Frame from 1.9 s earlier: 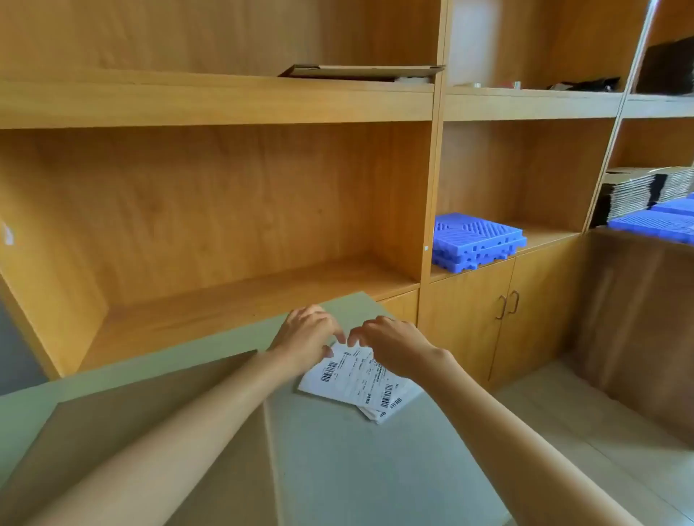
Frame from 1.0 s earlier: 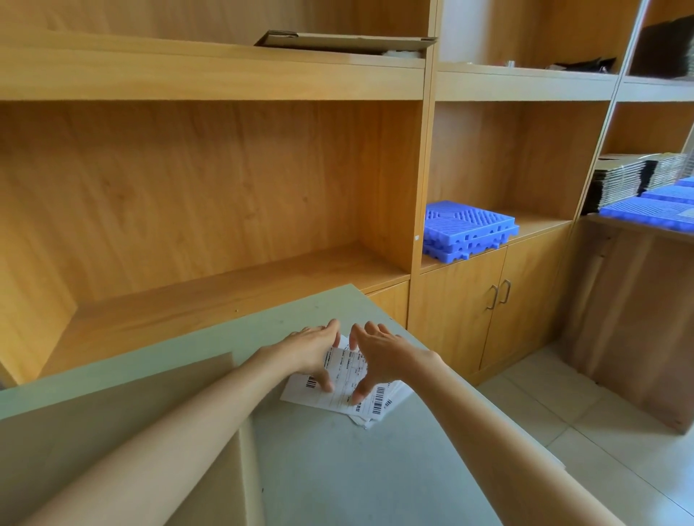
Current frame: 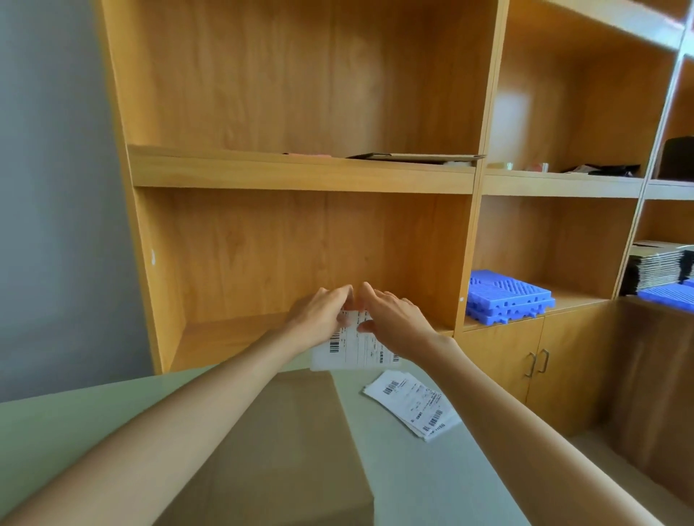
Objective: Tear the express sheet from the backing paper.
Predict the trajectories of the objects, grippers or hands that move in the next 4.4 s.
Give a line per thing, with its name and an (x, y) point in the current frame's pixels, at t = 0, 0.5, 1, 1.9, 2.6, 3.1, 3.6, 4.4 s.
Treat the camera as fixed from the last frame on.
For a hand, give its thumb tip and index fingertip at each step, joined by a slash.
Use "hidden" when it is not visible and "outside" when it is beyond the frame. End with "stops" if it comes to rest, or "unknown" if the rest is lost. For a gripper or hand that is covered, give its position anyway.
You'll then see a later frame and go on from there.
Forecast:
white printed shipping label: (354, 345) (259, 342) (227, 336) (224, 339) (204, 333) (204, 331) (221, 304) (235, 300)
translucent white backing paper: hidden hidden hidden hidden hidden hidden (187, 317) (182, 284)
left hand: (337, 314)/(354, 308) (255, 308)/(256, 296) (173, 297)/(182, 304) (188, 295)/(188, 308) (211, 284)/(209, 299) (206, 286)/(206, 298) (197, 276)/(199, 289) (202, 261)/(205, 272)
right hand: (359, 322)/(361, 301) (293, 298)/(267, 286) (262, 293)/(221, 280) (259, 300)/(237, 283) (222, 288)/(221, 288) (235, 287)/(236, 289) (266, 309)/(252, 319) (274, 306)/(279, 320)

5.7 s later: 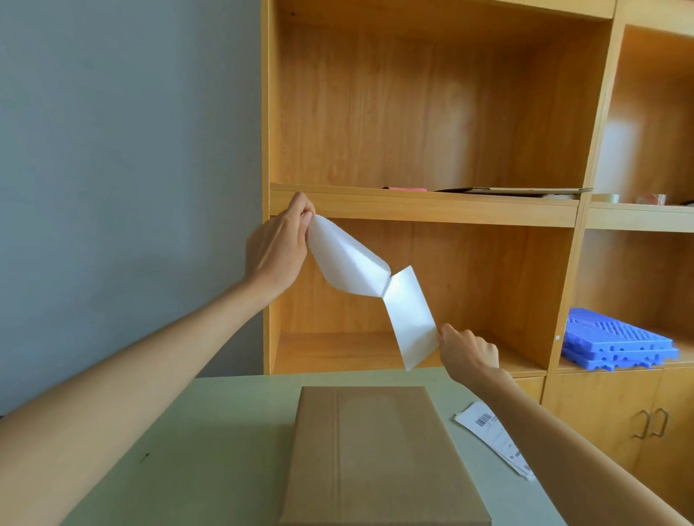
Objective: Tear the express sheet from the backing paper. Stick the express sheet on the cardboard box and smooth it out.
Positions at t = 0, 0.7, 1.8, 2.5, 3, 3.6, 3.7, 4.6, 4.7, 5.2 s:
white printed shipping label: (411, 317) (369, 301) (332, 336) (345, 331) (356, 321) (357, 339) (360, 344) (370, 386) (371, 392) (373, 406)
translucent white backing paper: (346, 260) (287, 296) (237, 384) (217, 439) stops
left hand: (300, 209)/(304, 220) (265, 253)/(268, 264) (243, 342)/(236, 347) (315, 312)/(311, 317) (337, 275)/(339, 291) (353, 309)/(359, 305) (357, 315)/(366, 312) (360, 336)/(360, 360) (359, 341)/(354, 366) (363, 371)/(349, 378)
right hand: (451, 337)/(448, 340) (408, 304)/(411, 311) (359, 310)/(361, 313) (373, 305)/(375, 309) (380, 320)/(367, 314) (374, 336)/(374, 314) (383, 323)/(383, 295) (376, 346)/(379, 353) (373, 353)/(377, 358) (371, 372)/(386, 357)

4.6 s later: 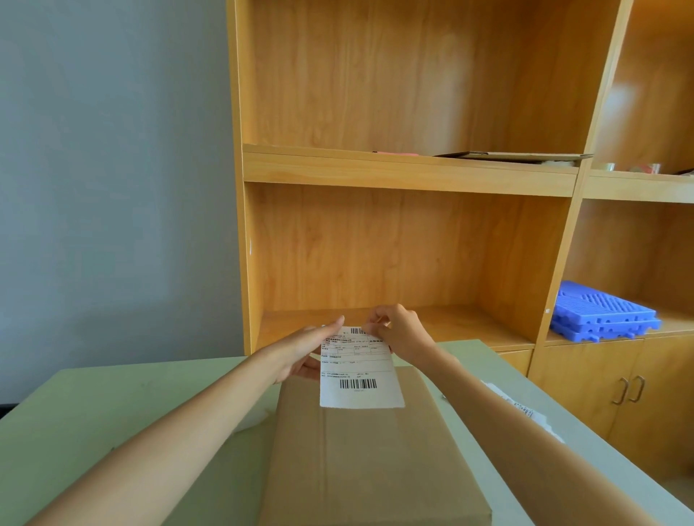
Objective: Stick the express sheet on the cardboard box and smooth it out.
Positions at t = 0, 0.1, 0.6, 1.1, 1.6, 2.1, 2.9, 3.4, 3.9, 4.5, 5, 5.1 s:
white printed shipping label: (359, 369) (360, 374) (361, 389) (365, 401) (366, 410) (363, 408) (364, 417) stops
left hand: (348, 316)/(348, 341) (346, 321)/(341, 348) (351, 352)/(335, 360) (353, 363)/(337, 369) (349, 372)/(335, 379) (359, 374)/(330, 384) (340, 370)/(319, 377) (357, 371)/(330, 351) (362, 383)/(340, 349) (360, 401)/(336, 366) (360, 415)/(343, 375) (360, 417)/(343, 379)
right hand: (365, 326)/(369, 333) (362, 333)/(366, 338) (360, 353)/(376, 337) (359, 369)/(380, 353) (356, 375)/(377, 357) (354, 374)/(381, 354) (374, 372)/(402, 361) (359, 377)/(397, 357) (353, 393)/(390, 364) (357, 415)/(394, 381) (360, 431)/(393, 384) (359, 437)/(393, 384)

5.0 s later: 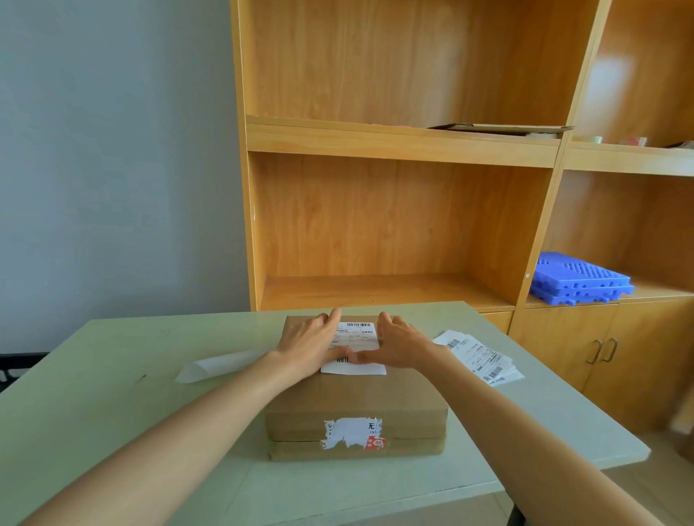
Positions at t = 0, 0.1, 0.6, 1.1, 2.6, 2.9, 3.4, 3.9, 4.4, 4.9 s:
left hand: (348, 345)/(335, 316) (348, 346)/(335, 318) (353, 364)/(331, 343) (346, 333)/(334, 326) (327, 318)/(324, 306) (350, 325)/(331, 309) (348, 335)/(329, 312) (319, 331)/(324, 312) (330, 323)/(322, 309) (349, 341)/(330, 311)
right hand: (348, 357)/(379, 326) (347, 361)/(378, 326) (350, 376)/(376, 329) (365, 335)/(390, 328) (378, 320)/(390, 319) (360, 325)/(385, 324) (355, 335)/(382, 324) (394, 339)/(387, 329) (361, 331)/(380, 333) (351, 344)/(382, 328)

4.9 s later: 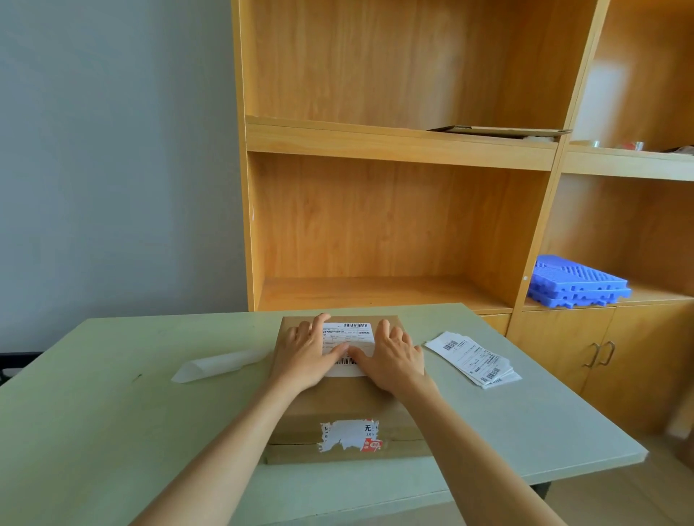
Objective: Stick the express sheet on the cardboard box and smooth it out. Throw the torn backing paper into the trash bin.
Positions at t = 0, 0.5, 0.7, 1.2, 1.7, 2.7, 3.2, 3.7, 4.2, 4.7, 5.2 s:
left hand: (347, 340)/(328, 311) (332, 340)/(324, 311) (325, 339)/(324, 311) (324, 336)/(324, 314) (348, 348)/(337, 315) (321, 351)/(331, 320) (307, 356)/(330, 320) (228, 335)/(267, 324) (180, 352)/(217, 334) (211, 379)/(212, 360) (197, 356)/(194, 358)
right hand: (349, 343)/(380, 328) (368, 343)/(382, 334) (376, 345)/(382, 334) (359, 343)/(377, 337) (349, 354)/(377, 321) (372, 360)/(378, 326) (375, 350)/(375, 326) (300, 321)/(284, 321) (245, 327)/(233, 327) (229, 367)/(221, 356) (220, 352)/(223, 346)

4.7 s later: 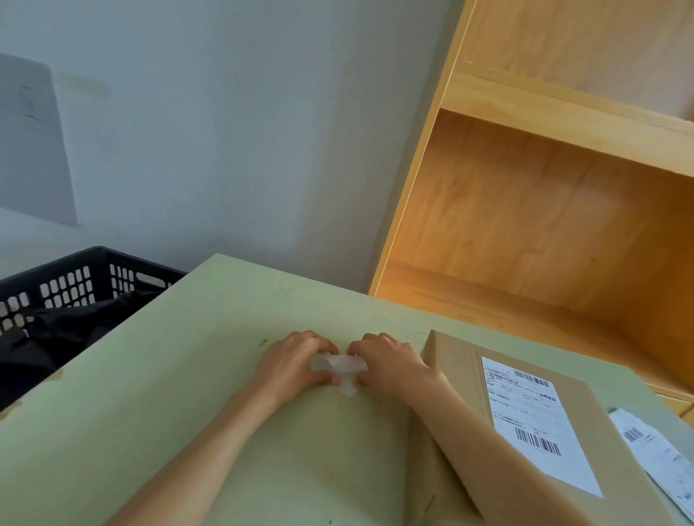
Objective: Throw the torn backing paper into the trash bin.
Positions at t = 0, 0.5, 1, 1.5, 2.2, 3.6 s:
translucent white backing paper: (342, 370) (342, 372) (396, 336) (551, 382) outside outside
left hand: (339, 377)/(340, 351) (332, 347)/(328, 347) (367, 315)/(374, 312) (503, 338)/(521, 337) outside outside
right hand: (359, 368)/(348, 349) (357, 351)/(359, 342) (413, 315)/(413, 306) (598, 395)/(574, 353) outside outside

